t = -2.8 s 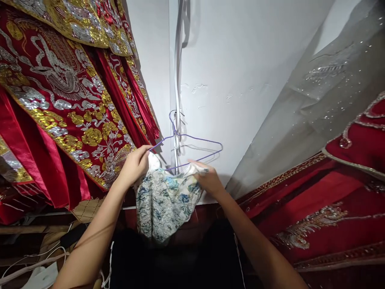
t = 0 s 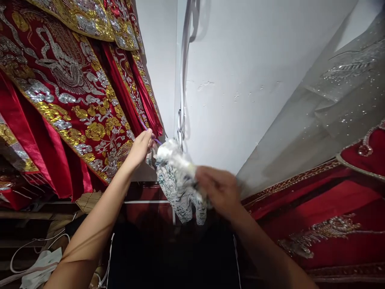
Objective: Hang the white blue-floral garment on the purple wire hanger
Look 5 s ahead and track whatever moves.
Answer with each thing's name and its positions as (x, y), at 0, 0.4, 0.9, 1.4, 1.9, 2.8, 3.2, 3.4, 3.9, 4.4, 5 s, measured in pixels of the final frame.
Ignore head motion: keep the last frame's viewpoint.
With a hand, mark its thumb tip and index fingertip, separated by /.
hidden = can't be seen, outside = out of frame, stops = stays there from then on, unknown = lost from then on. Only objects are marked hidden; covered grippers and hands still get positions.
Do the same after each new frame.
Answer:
white blue-floral garment: (179, 180) (165, 226) (175, 183) (174, 178) (171, 176) (177, 173) (182, 171) (177, 172) (175, 174) (175, 169) (190, 181)
purple wire hanger: (154, 140) (159, 179) (196, 140) (176, 141) stops
left hand: (152, 131)/(157, 140) (168, 165)/(162, 181) (129, 142)/(153, 143) (159, 184)/(156, 173) (164, 193)/(166, 183) (173, 206)/(168, 195) (176, 202)/(176, 199) (178, 202)/(179, 203) (174, 184)/(174, 171) (142, 140)/(143, 140) (168, 182)/(169, 184)
right hand: (196, 176)/(187, 181) (182, 191)/(181, 157) (203, 157)/(215, 135) (182, 185)/(178, 162) (180, 187)/(177, 200) (175, 196)/(176, 208) (174, 194)/(172, 208) (184, 171)/(181, 181) (184, 154)/(180, 164) (179, 169)/(178, 180) (183, 194)/(185, 207)

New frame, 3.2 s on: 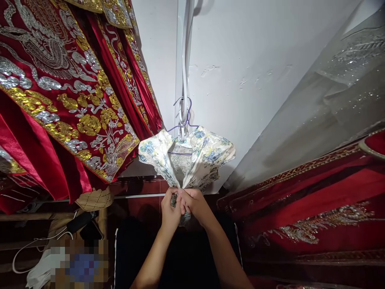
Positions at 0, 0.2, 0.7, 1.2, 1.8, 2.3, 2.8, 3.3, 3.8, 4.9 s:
white blue-floral garment: (185, 165) (181, 167) (180, 168) (180, 163) (194, 174) (182, 206) (176, 193) (180, 183) (183, 182) (176, 189)
purple wire hanger: (184, 132) (184, 132) (184, 132) (184, 132) (184, 132) (184, 132) (184, 132) (184, 132) (198, 139) (195, 147)
left hand: (180, 197)/(181, 194) (183, 196)/(184, 198) (179, 179)/(178, 166) (143, 133)/(144, 133) (172, 176)/(173, 179) (179, 176)/(183, 161) (153, 186)/(146, 193) (148, 169)/(148, 173) (144, 145)/(145, 147) (151, 144)/(157, 142)
right hand: (179, 189)/(177, 203) (190, 165)/(186, 175) (190, 147)/(185, 158) (183, 163)/(182, 174) (188, 188)/(191, 201) (179, 197)/(178, 192) (192, 158)/(187, 144) (208, 161)/(204, 160) (211, 165)/(209, 166) (206, 173)/(200, 161)

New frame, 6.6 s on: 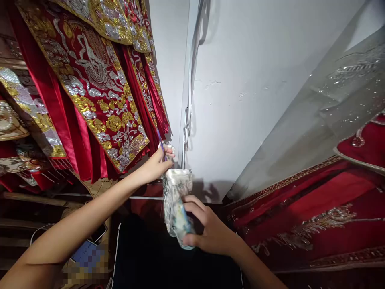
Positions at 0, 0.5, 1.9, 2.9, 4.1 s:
white blue-floral garment: (179, 205) (152, 199) (186, 172) (181, 168) (185, 169)
purple wire hanger: (165, 153) (157, 170) (188, 137) stops
left hand: (174, 163)/(174, 153) (155, 170)/(167, 156) (178, 126)/(184, 124) (176, 151)/(176, 147) (179, 196)/(179, 198)
right hand: (183, 235)/(179, 210) (185, 164)/(180, 155) (218, 137)/(232, 149) (182, 162)/(179, 159) (182, 195)/(185, 201)

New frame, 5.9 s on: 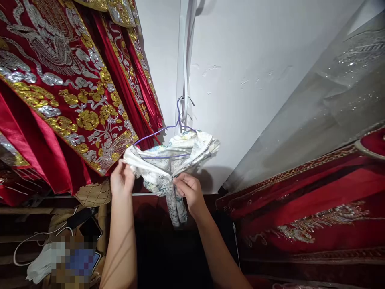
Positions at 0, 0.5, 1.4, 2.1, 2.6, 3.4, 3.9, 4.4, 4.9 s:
white blue-floral garment: (173, 170) (186, 181) (178, 192) (178, 188) (181, 189) (191, 185) (195, 176) (187, 178) (184, 201)
purple wire hanger: (176, 138) (176, 138) (176, 138) (197, 144) (197, 144) (191, 139) (187, 135) (183, 133) (154, 151)
left hand: (124, 159)/(126, 162) (156, 173)/(160, 174) (164, 195)/(165, 200) (150, 172)/(145, 178) (150, 167)/(147, 172) (156, 153)/(164, 144) (158, 139)/(157, 145) (157, 138)/(156, 139) (162, 137)/(165, 145)
right hand: (176, 180)/(181, 188) (191, 185)/(195, 195) (188, 153)/(188, 138) (213, 169)/(207, 166) (207, 170)/(203, 170) (226, 149)/(229, 137) (236, 147)/(221, 155) (245, 151)/(231, 154) (209, 212)/(192, 205)

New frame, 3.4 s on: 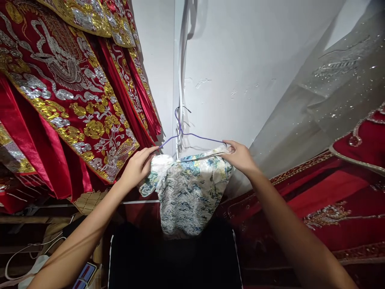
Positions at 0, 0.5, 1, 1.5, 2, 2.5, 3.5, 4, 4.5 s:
white blue-floral garment: (186, 189) (190, 180) (183, 182) (179, 204) (155, 239) (179, 179) (173, 176) (187, 176) (184, 178)
purple wire hanger: (186, 144) (181, 141) (178, 139) (151, 156) (174, 183) (184, 136) (176, 142) stops
left hand: (153, 158)/(160, 149) (155, 145)/(154, 151) (154, 144)/(153, 145) (158, 143)/(161, 150) (199, 172)/(207, 166) (154, 176)/(156, 174) (170, 203)/(161, 193) (186, 198)/(188, 201) (189, 154)/(189, 155)
right hand: (220, 154)/(223, 142) (227, 151)/(215, 160) (236, 155)/(224, 158) (200, 212)/(185, 206) (181, 181)/(189, 155) (194, 154)/(208, 126) (186, 198)/(189, 211) (194, 150)/(194, 158) (191, 155)/(189, 162)

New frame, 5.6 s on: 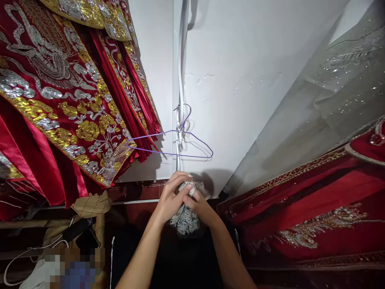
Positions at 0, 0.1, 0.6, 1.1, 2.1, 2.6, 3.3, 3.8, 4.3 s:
white blue-floral garment: (188, 210) (183, 210) (169, 201) (183, 186) (195, 188) (201, 187) (170, 233) (174, 185) (192, 187)
purple wire hanger: (176, 142) (176, 142) (176, 142) (204, 147) (188, 141) (194, 135) (172, 191) (167, 146) (187, 145)
left hand: (189, 183)/(192, 182) (186, 184)/(190, 179) (148, 196)/(142, 203) (150, 164)/(150, 168) (153, 142)/(151, 144) (163, 136)/(162, 130) (169, 190)/(169, 191) (158, 129)/(155, 134) (169, 147)/(179, 136)
right hand: (182, 194)/(177, 189) (182, 197)/(180, 192) (189, 157)/(188, 160) (214, 168)/(213, 169) (234, 161)/(231, 161) unknown

